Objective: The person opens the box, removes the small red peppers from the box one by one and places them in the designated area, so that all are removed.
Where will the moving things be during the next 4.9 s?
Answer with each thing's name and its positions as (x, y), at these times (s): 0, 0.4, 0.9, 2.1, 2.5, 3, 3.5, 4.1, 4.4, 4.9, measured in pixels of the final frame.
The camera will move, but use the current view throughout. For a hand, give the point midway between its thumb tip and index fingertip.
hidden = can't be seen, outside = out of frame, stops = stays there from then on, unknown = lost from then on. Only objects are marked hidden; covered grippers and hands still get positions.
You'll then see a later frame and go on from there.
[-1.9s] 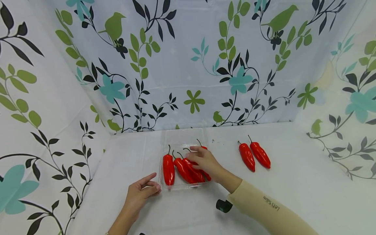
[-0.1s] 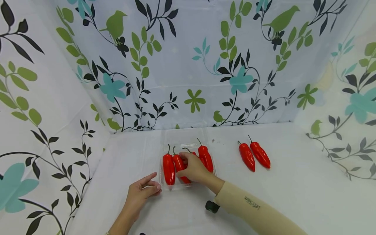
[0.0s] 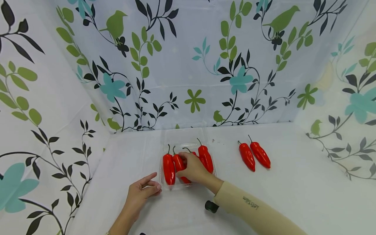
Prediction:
small red pepper: (181, 168) (180, 168) (179, 167) (187, 158) (194, 154) (210, 149) (229, 144) (251, 138) (258, 138) (265, 143)
right hand: (175, 163) (175, 162) (175, 161) (185, 152) (192, 147) (208, 141) (227, 136) (249, 131) (256, 130) (263, 135)

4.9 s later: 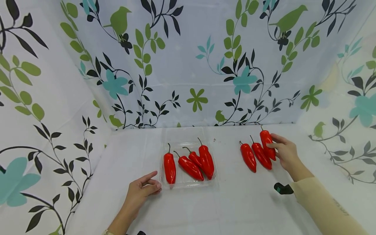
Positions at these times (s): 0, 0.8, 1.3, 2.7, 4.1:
small red pepper: (268, 144) (273, 152) (273, 155) (273, 159) (273, 159)
right hand: (266, 137) (270, 145) (270, 149) (234, 136) (176, 153)

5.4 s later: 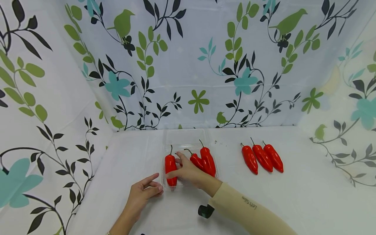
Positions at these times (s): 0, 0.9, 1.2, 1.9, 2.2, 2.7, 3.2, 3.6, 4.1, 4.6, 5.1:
small red pepper: (171, 170) (170, 169) (169, 169) (171, 166) (172, 165) (178, 161) (192, 156) (210, 159) (228, 161) (246, 168) (258, 179)
right hand: (169, 163) (165, 163) (165, 163) (168, 160) (169, 157) (174, 153) (188, 150) (205, 151) (224, 154) (242, 162) (253, 173)

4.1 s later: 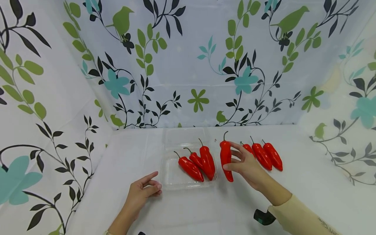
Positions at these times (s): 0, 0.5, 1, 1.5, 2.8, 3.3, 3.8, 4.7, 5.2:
small red pepper: (226, 160) (244, 166) (256, 178) (265, 182) (269, 182) stops
right hand: (223, 152) (241, 160) (252, 172) (258, 174) (263, 166) (247, 159) (218, 157) (185, 162) (182, 163)

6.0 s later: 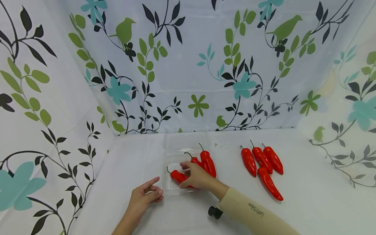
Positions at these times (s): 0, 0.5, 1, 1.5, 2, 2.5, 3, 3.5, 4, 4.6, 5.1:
small red pepper: (182, 179) (183, 178) (186, 175) (186, 170) (186, 168) (191, 166) (207, 167) (226, 170) (246, 168) (269, 168) (278, 173)
right hand: (177, 175) (176, 176) (178, 170) (178, 164) (181, 159) (186, 157) (203, 159) (223, 161) (244, 161) (266, 161) (276, 167)

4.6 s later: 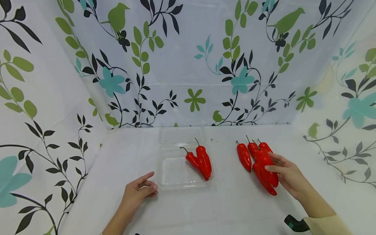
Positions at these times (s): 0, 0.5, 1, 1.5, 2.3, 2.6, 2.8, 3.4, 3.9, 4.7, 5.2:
small red pepper: (267, 168) (276, 172) (279, 177) (278, 181) stops
small red pepper: (193, 160) (193, 160) (193, 160) (193, 160) (193, 160) (193, 160) (193, 160) (193, 160) (193, 160) (193, 162) (181, 174)
small red pepper: (204, 162) (204, 162) (204, 162) (204, 162) (204, 162) (204, 162) (204, 162) (204, 162) (204, 162) (204, 165) (198, 172)
right hand: (261, 158) (271, 164) (273, 167) (272, 170) (270, 161) (254, 159) (241, 158) (206, 160) (195, 154) (194, 154) (187, 163)

